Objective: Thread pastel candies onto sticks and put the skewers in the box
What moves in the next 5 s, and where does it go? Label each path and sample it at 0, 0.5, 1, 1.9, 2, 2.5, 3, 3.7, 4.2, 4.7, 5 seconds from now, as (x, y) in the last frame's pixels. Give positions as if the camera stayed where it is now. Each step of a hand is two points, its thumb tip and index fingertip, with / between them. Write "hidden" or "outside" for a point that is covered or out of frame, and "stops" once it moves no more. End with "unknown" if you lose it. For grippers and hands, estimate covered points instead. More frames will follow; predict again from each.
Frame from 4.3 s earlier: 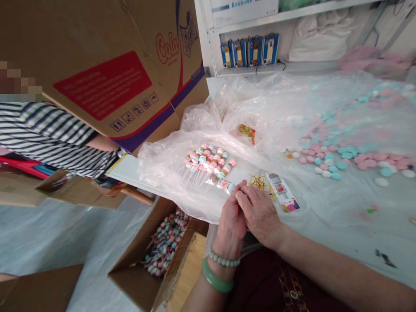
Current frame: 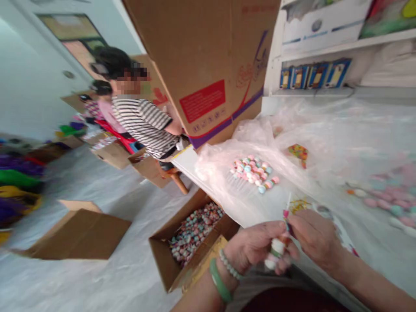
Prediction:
wrapped pastel candy skewer: (277, 249) (237, 229) hidden hidden hidden hidden hidden hidden hidden hidden hidden
pink-tipped candy skewer: (268, 184) (268, 184) (268, 184) (268, 184) (268, 184) (275, 190) (282, 187) (291, 194) (279, 207) (278, 209) (274, 211)
clear printed candy wrapper: hidden (338, 224) (335, 229) (272, 204) (259, 200) (250, 197) (269, 206) (258, 196) (254, 193) (252, 193) (252, 197)
left hand: (285, 222)/(303, 248) (240, 235)/(243, 224) (222, 200)/(216, 192) (274, 202)/(273, 201) (258, 197)/(256, 198) (254, 194)/(255, 201) (270, 195)/(264, 198) (253, 194)/(254, 196) (248, 192)/(251, 193) (248, 190)/(248, 192) (252, 193)/(251, 193)
right hand: (291, 225)/(289, 229) (280, 229)/(278, 233) (347, 236)/(344, 224) (279, 200)/(281, 211) (264, 196)/(262, 200) (291, 205)/(286, 203) (286, 216)/(289, 221) (310, 220)/(310, 228) (309, 229)/(304, 230) (312, 231)/(302, 227) (308, 230)/(301, 231)

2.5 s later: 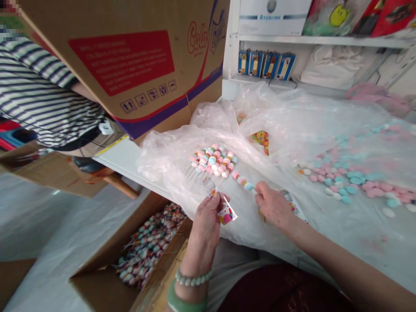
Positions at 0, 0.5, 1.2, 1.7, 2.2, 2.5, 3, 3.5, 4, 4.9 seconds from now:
pink-tipped candy skewer: (243, 181) (251, 179) (260, 185) (249, 200) (248, 203) (245, 207) (245, 208) (246, 209) (244, 207) (241, 207)
clear printed candy wrapper: (218, 201) (243, 208) (228, 194) (223, 192) (221, 194) (221, 198) (226, 198) (231, 196) (230, 192) (234, 194)
left hand: (223, 192)/(224, 201) (241, 192)/(235, 196) (220, 191)/(222, 194) (215, 191)/(219, 192) (215, 189)/(215, 191) (219, 191)/(219, 192) (227, 193)/(227, 194) (231, 193)/(231, 195) (231, 191)/(235, 190) (232, 188)/(240, 193)
right hand: (259, 195)/(255, 194) (260, 212)/(263, 216) (280, 210)/(281, 217) (280, 218)/(275, 221) (283, 220)/(275, 219) (280, 220)/(272, 222) (270, 224)/(274, 233) (270, 227)/(271, 231) (270, 223)/(266, 229) (263, 221)/(262, 230)

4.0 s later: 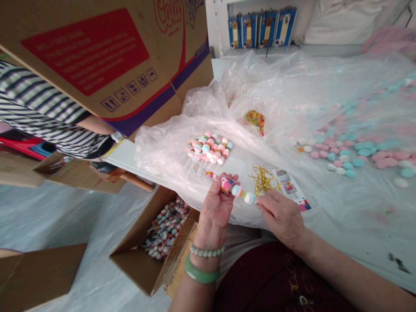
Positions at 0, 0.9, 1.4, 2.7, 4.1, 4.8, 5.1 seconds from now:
clear printed candy wrapper: (214, 178) (214, 180) (216, 181) (222, 179) (221, 184) stops
left hand: (221, 176)/(225, 176) (220, 174)/(228, 178) (223, 176)/(233, 185) (223, 174)/(228, 173) (220, 179)/(225, 180) (225, 181)/(231, 180) (228, 180)/(235, 180)
right hand: (261, 203)/(258, 210) (253, 202)/(253, 211) (248, 208)/(252, 209) (248, 198)/(255, 202) (245, 202)/(252, 209) (248, 197)/(241, 192) (246, 200)/(240, 200)

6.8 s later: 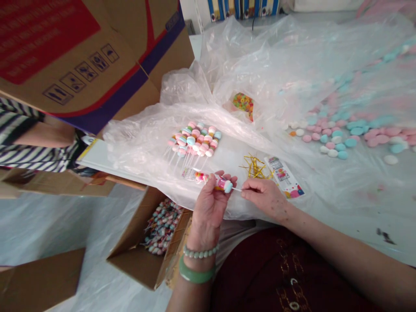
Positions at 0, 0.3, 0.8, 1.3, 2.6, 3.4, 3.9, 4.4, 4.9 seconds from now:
pink-tipped candy skewer: (216, 182) (208, 177) (207, 181) (209, 177) (215, 178) (206, 176) (214, 172) (210, 174) (216, 175)
clear printed candy wrapper: (205, 179) (201, 173) (197, 176) (200, 172) (201, 171) (203, 175) (213, 172) (210, 174) (215, 174)
left hand: (214, 173)/(221, 173) (210, 172)/(219, 175) (201, 171)/(209, 169) (209, 171)/(221, 173) (219, 175)/(222, 174) (197, 165)/(209, 163) (218, 170)/(223, 169) (230, 176)/(229, 180) (245, 190)/(243, 178)
right hand: (242, 193)/(246, 199) (235, 194)/(236, 201) (236, 192)/(240, 200) (235, 194)/(238, 203) (240, 192)/(244, 199) (236, 196)/(235, 197) (236, 190)/(239, 195) (242, 188)/(241, 196) (246, 190)/(234, 192)

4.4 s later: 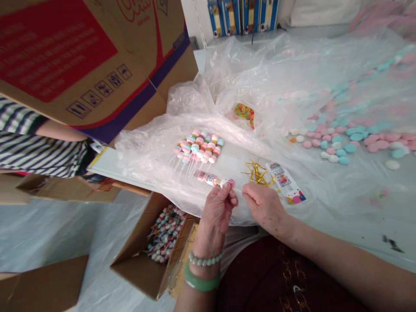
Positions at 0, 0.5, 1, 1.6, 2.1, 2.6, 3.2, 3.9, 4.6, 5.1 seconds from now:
pink-tipped candy skewer: (213, 180) (219, 181) (212, 181) (207, 182) (210, 188) (237, 176) (234, 168) (248, 170) (244, 172) (286, 263)
clear printed candy wrapper: (213, 180) (218, 180) (212, 181) (207, 182) (210, 188) (237, 174) (234, 168) (248, 170) (244, 172) (286, 263)
gold twist tie: hidden hidden hidden hidden hidden hidden hidden (247, 185) (236, 188) (252, 240)
left hand: (233, 182)/(231, 186) (247, 195)/(245, 184) (234, 184)/(242, 185) (225, 185)/(233, 197) (233, 190)/(240, 181) (245, 191)/(250, 204) (233, 186)/(232, 192) (252, 186)/(248, 196) (242, 189)/(242, 202) (253, 250)/(237, 253)
right hand: (244, 193)/(243, 201) (248, 196)/(236, 197) (244, 199)/(240, 202) (235, 202)/(238, 214) (234, 199)/(237, 205) (232, 182)/(232, 180) (275, 177)/(271, 182) (252, 187)/(250, 186) (243, 193)/(247, 196) (265, 247)/(260, 233)

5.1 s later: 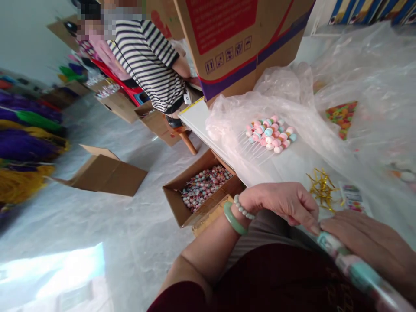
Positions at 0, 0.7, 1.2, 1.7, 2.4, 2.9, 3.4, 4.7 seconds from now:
pink-tipped candy skewer: (361, 271) (288, 197) hidden hidden hidden hidden hidden hidden
clear printed candy wrapper: (361, 271) (288, 197) hidden hidden hidden hidden hidden hidden
gold twist tie: (317, 231) (299, 175) hidden hidden hidden hidden hidden hidden
clear printed candy wrapper: (354, 198) (354, 198) (354, 198) (352, 200) (355, 196) (257, 161) (271, 164) (257, 158)
blue-tipped candy skewer: (286, 143) (286, 143) (286, 143) (286, 143) (286, 143) (286, 143) (300, 148) (287, 166)
left hand: (325, 238)/(304, 230) (290, 168)/(302, 195) unknown
right hand: (325, 245)/(319, 232) (300, 185)/(304, 193) (296, 197)/(296, 204) (362, 210)/(358, 206) (367, 194)/(365, 203) (269, 154)/(267, 160) (310, 164)/(310, 167) (312, 193)/(312, 202)

